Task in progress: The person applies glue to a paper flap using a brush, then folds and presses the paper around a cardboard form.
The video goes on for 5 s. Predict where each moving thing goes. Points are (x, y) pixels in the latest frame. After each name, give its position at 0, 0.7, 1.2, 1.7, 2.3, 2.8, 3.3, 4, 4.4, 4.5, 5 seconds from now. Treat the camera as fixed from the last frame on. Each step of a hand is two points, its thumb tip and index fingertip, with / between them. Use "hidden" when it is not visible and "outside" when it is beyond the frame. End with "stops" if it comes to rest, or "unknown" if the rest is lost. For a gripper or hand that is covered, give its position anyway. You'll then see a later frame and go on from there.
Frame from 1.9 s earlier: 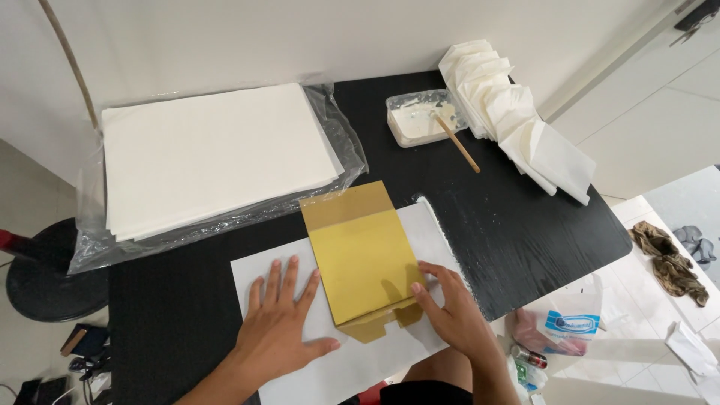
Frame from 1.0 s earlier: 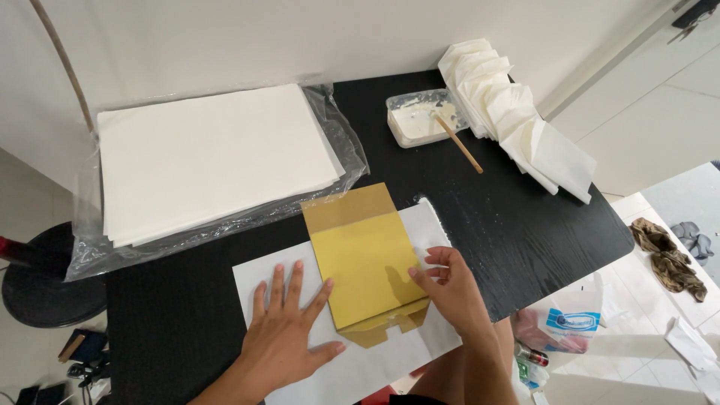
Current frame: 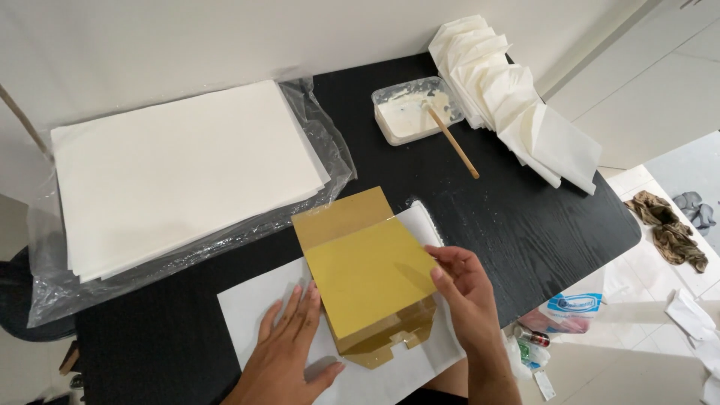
yellow cardboard form: (364, 273) (357, 248) (359, 260) (364, 269) (351, 252) stops
white paper sheet: (338, 349) (338, 349) (338, 349) (338, 349) (358, 342) (364, 338) (378, 330) (384, 313) stops
left hand: (343, 364)/(318, 290) (338, 359)/(333, 307) (332, 362)/(329, 308) (331, 363)/(330, 313) (331, 364)/(327, 308) (332, 365)/(329, 307) (308, 378)/(308, 331) (345, 356)/(332, 294) (354, 351)/(338, 287) (354, 356)/(337, 284) (355, 336)/(339, 275)
right hand: (433, 269)/(435, 251) (396, 267)/(408, 225) (411, 352)/(438, 294) (400, 355)/(427, 300) (399, 352)/(425, 301) (398, 351)/(430, 300) (405, 353)/(429, 296) (429, 354)/(412, 316) (409, 373)/(433, 295) (410, 376)/(432, 296) (442, 339)/(431, 303)

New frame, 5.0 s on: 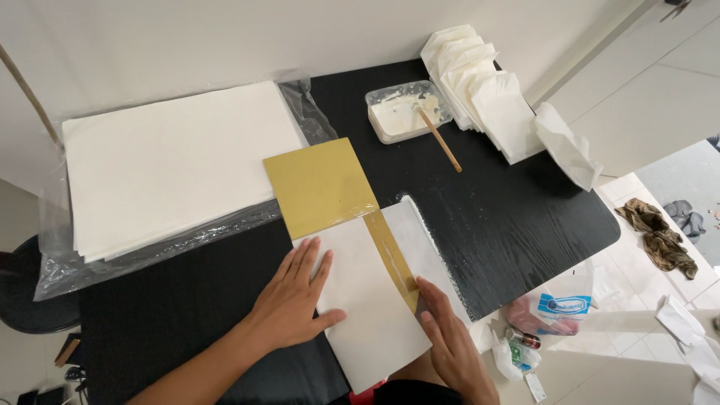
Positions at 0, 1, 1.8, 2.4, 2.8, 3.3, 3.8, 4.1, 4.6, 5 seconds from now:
left hand: (345, 313)/(331, 253) (366, 326)/(344, 265) (366, 332)/(345, 266) outside (351, 318)/(333, 256) (358, 337)/(341, 251) (363, 344)/(345, 248) (363, 346)/(342, 251) (361, 316)/(359, 258) (358, 317)/(359, 258)
right hand: (425, 311)/(417, 281) (395, 314)/(410, 282) (362, 296)/(354, 263) (354, 301)/(349, 259) (357, 299)/(354, 258) (463, 317)/(463, 344) (458, 326)/(462, 320) (483, 308)/(456, 313) (494, 251)/(427, 245) (457, 239)/(403, 235)

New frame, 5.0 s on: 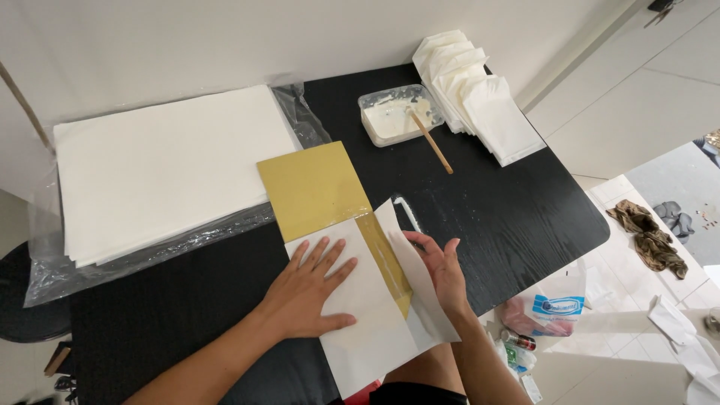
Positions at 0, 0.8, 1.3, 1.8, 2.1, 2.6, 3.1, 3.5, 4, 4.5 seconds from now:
white paper sheet: (366, 296) (352, 309) stops
left hand: (357, 319)/(357, 260) (355, 310)/(362, 246) (355, 312)/(355, 236) (356, 310)/(355, 233) (358, 311)/(356, 233) (360, 316)/(354, 236) (355, 310)/(354, 231) (356, 310)/(354, 232) (355, 313)/(352, 234) (352, 313)/(347, 225)
right hand: (453, 239)/(400, 236) (366, 286)/(364, 249) (368, 321)/(377, 273) (365, 368)/(397, 311) (374, 332)/(393, 285) (342, 260)/(357, 226) (365, 324)/(378, 260) (374, 350)/(380, 281) (339, 279)/(354, 231) (367, 309)/(393, 252)

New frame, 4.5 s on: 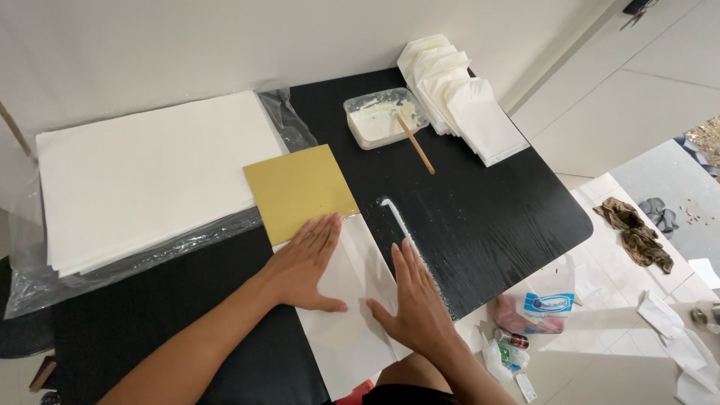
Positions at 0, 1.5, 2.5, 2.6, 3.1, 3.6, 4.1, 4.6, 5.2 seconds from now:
white paper sheet: (343, 304) (349, 305) (364, 306) stops
wooden glue brush: (413, 142) (413, 142) (413, 142) (413, 142) (415, 136) (441, 105) (498, 137) (499, 225) (482, 228)
left hand: (348, 308)/(343, 222) (349, 312)/(347, 236) (344, 320)/(376, 251) (344, 322)/(375, 250) (344, 321)/(381, 249) stops
right hand: (363, 304)/(389, 248) (386, 348)/(388, 289) (439, 262)/(456, 238) (446, 232)/(464, 209) (406, 146)/(410, 129) (436, 108)/(431, 111) (500, 136)/(489, 141) (475, 219)/(469, 216) (455, 222)/(450, 220)

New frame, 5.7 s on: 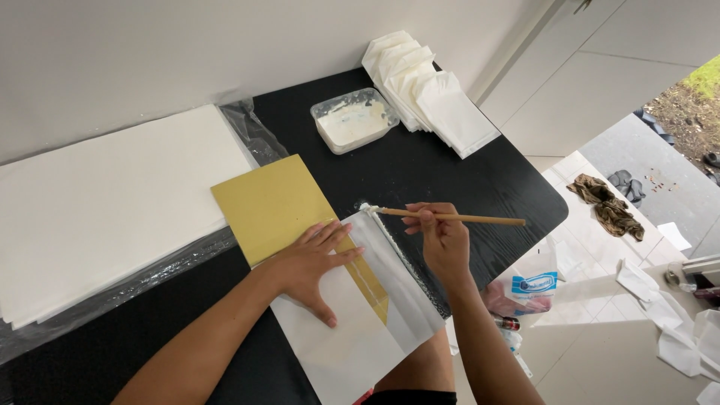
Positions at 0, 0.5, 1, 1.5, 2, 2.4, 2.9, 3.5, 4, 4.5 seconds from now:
wooden glue brush: (444, 216) (459, 212) (463, 209) (459, 203) (450, 209) (476, 201) (464, 212) (442, 215) (460, 212) (444, 200)
right hand: (426, 208)/(418, 212) (437, 203)/(428, 209) (438, 203)/(429, 211) (441, 201)/(432, 210) (428, 208)/(423, 217) (443, 208)/(441, 200) (427, 209)/(427, 209) (407, 213)/(404, 214) (421, 209)/(416, 211) (420, 218)/(417, 224)

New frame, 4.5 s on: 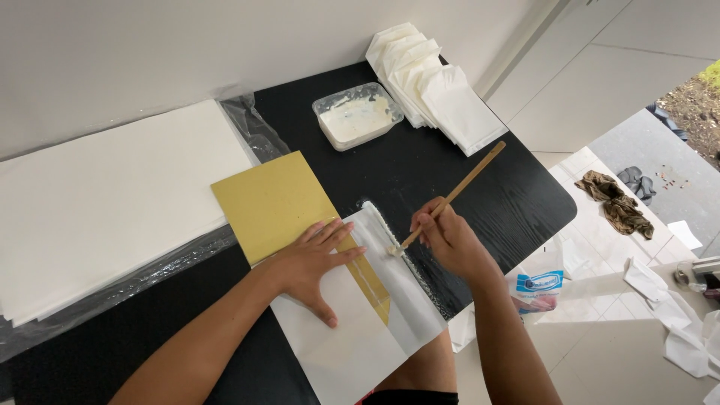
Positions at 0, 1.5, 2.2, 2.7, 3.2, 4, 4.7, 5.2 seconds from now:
wooden glue brush: (448, 198) (452, 221) (471, 214) (452, 208) (474, 219) (485, 215) (443, 235) (516, 300)
right hand: (423, 216)/(419, 221) (407, 210)/(413, 212) (419, 210)/(419, 214) (415, 212)/(415, 220) (427, 213)/(419, 218) (439, 218)/(430, 233) (423, 247)/(428, 264) (458, 278)/(445, 277)

